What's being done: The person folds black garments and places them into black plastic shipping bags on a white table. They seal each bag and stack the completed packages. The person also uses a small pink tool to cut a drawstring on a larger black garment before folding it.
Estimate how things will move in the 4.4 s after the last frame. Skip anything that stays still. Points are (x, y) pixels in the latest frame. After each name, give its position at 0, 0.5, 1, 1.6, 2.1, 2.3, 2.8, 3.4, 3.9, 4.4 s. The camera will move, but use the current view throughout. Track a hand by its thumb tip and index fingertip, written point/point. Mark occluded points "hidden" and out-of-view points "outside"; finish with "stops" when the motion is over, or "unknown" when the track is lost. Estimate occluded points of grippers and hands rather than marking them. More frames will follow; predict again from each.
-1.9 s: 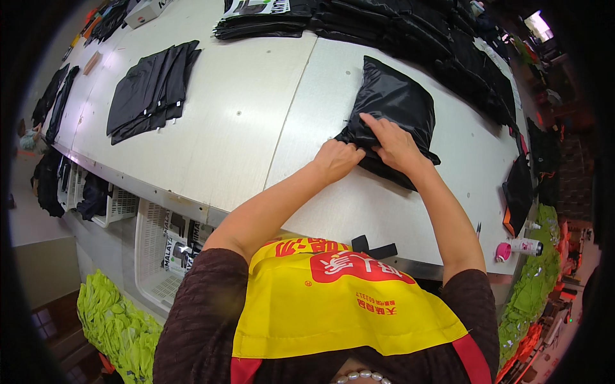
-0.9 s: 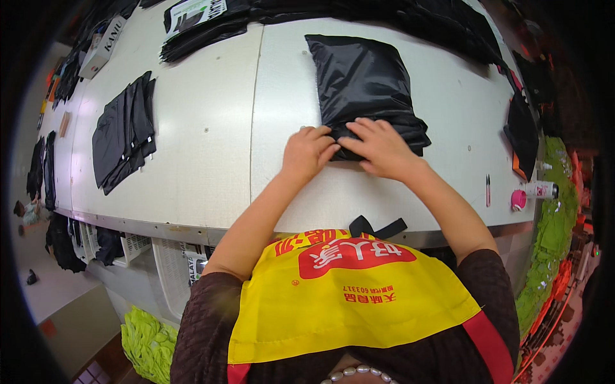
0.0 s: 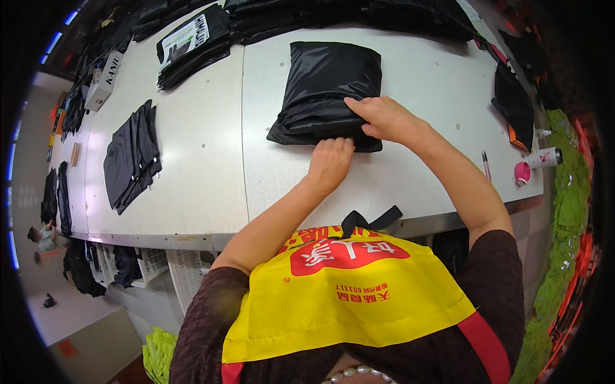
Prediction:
black HIMALAYA bag with folded garment: (330, 93) (328, 94) (321, 95) (320, 96) (314, 101) (313, 100) (315, 104) (319, 104) stops
left hand: (352, 152)/(350, 142) (342, 150)/(341, 151) (337, 151)/(337, 151) (329, 152)/(329, 155) (332, 156)/(332, 151) (332, 157)/(332, 152) (325, 160)/(321, 152) (284, 160)/(285, 149) (304, 151)/(294, 145) (313, 150)/(304, 145)
right hand: (367, 125)/(351, 103) (364, 130)/(349, 107) (352, 128)/(346, 107) (344, 138)/(341, 126) (332, 135)/(325, 119) (344, 134)/(335, 117) (346, 134)/(337, 122) (298, 144)/(298, 141) (317, 130)/(313, 123) (321, 114)/(320, 113)

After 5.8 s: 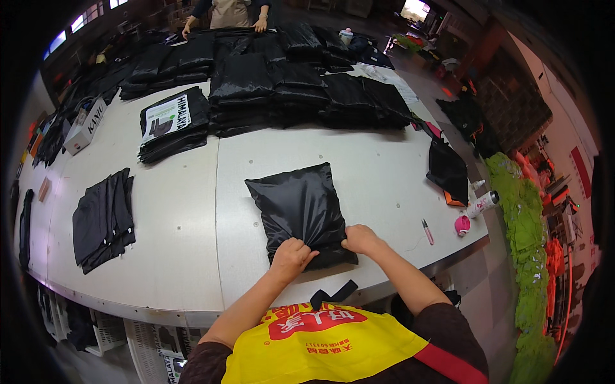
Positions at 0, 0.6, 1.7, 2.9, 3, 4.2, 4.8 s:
black HIMALAYA bag with folded garment: (301, 213) (304, 212) (306, 239) (251, 277) (243, 291) (200, 383) hidden
left hand: (315, 252)/(305, 254) (317, 252)/(307, 254) (280, 247)/(275, 248) (230, 309)/(209, 305) (224, 326)/(206, 320) (250, 373)/(246, 372) (396, 285)/(401, 271)
right hand: (346, 240)/(349, 236) (352, 233)/(355, 234) (275, 293)/(275, 287) (306, 277)/(308, 258) (295, 292)/(295, 271) (342, 353)/(345, 344) (372, 357)/(373, 356)

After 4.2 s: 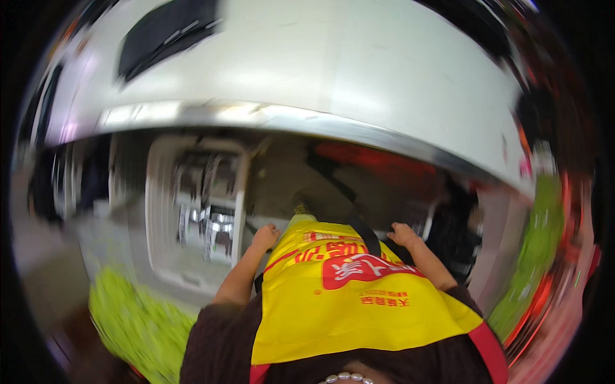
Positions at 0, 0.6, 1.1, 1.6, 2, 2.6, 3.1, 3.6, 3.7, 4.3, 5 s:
black hooded rain jacket: hidden (434, 259) (434, 259) (431, 239) (465, 252) (476, 255) (476, 247) (458, 203) (447, 210) (472, 243) (496, 283)
left hand: (280, 228)/(274, 226) (475, 175)/(483, 164) (490, 175)/(508, 161) (490, 175)/(508, 158) (489, 172)/(507, 160) (486, 205)/(493, 194) (502, 227)/(502, 223) (480, 179)/(478, 154) (475, 181)/(472, 155) (505, 231)/(508, 208) (507, 313)/(519, 302)
right hand: (387, 233)/(392, 225) (403, 255)/(402, 254) (454, 240)/(452, 243) (468, 240)/(465, 242) (485, 261)/(484, 258) (481, 322)/(480, 310) (438, 312)/(435, 305) (505, 248)/(502, 242) (499, 225)/(489, 219) (487, 273)/(474, 255) (497, 313)/(506, 317)

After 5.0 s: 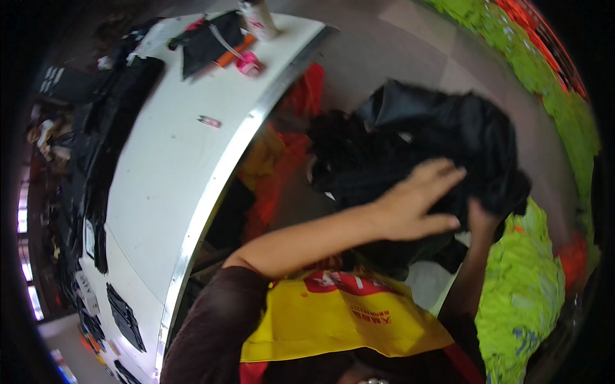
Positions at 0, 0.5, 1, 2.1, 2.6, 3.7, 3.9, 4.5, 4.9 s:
black hooded rain jacket: (442, 149) (517, 167) (404, 152) (317, 203) (192, 328) (193, 305) (161, 310) (159, 232) (156, 226)
left hand: (446, 222)/(456, 172) (251, 120)/(233, 101) (261, 141)/(243, 120) (274, 163)/(271, 140) (230, 298)/(228, 295) (158, 355)/(161, 353) (146, 347)/(150, 344) (93, 324)/(94, 315) (177, 310)/(188, 310)
right hand: (475, 190)/(497, 173) (556, 129)/(562, 122) (384, 142)/(388, 134) (330, 223)/(316, 221) (225, 324)/(214, 278) (190, 275)/(183, 262) (128, 284)/(116, 277) unknown

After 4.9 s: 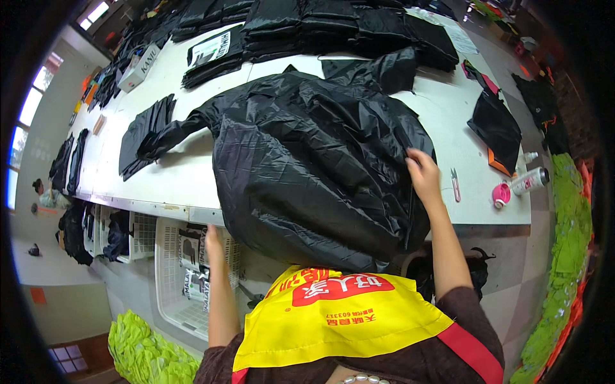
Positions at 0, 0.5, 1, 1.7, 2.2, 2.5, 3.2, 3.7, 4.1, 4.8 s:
black hooded rain jacket: (312, 163) (308, 159) (307, 174) (332, 172) (356, 167) (350, 171) (360, 151) (358, 148) (364, 143) (344, 138)
pink thread snips: (455, 184) (455, 184) (455, 184) (456, 181) (454, 172) (455, 142) (428, 95) (417, 100) (413, 99) (407, 106)
left hand: (211, 223)/(214, 226) (289, 228)/(289, 243) (213, 245)/(210, 253) (280, 218)/(273, 196) (397, 100)/(406, 96) (391, 105)/(392, 101) (399, 91)/(400, 94) (399, 89)/(401, 89) (397, 91)/(400, 89) (390, 86)/(390, 81)
right hand: (410, 161)/(412, 152) (370, 213)/(384, 198) (416, 192)/(420, 187) (451, 200)/(461, 192) (450, 182)/(452, 186) (450, 154)/(449, 154) (418, 102)/(416, 111) (412, 103)/(404, 110) (408, 99)/(401, 105) (410, 116)/(413, 116)

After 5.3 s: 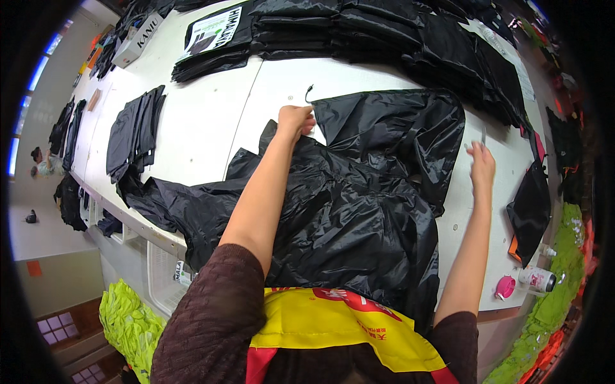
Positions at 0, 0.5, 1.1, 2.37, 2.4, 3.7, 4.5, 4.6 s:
black hooded rain jacket: (341, 211) (330, 212) (317, 210) (322, 211) (322, 211) (321, 215) (324, 228) (323, 228)
pink thread snips: (481, 142) (425, 123) (324, 139) (335, 114) (336, 114) (374, 124) (371, 177) (371, 178)
left hand: (311, 111)/(311, 115) (312, 125)/(300, 127) (316, 129)/(313, 131) (312, 132)/(310, 124) (315, 133)/(313, 125) (341, 140)/(341, 136) (348, 163)/(349, 149) (347, 162)/(347, 151)
right hand: (475, 143)/(472, 150) (416, 121)/(417, 118) (328, 141)/(341, 142) (329, 117)/(334, 115) (329, 117)/(334, 116) (361, 129)/(363, 131) (370, 164)/(371, 167) (369, 165)/(370, 168)

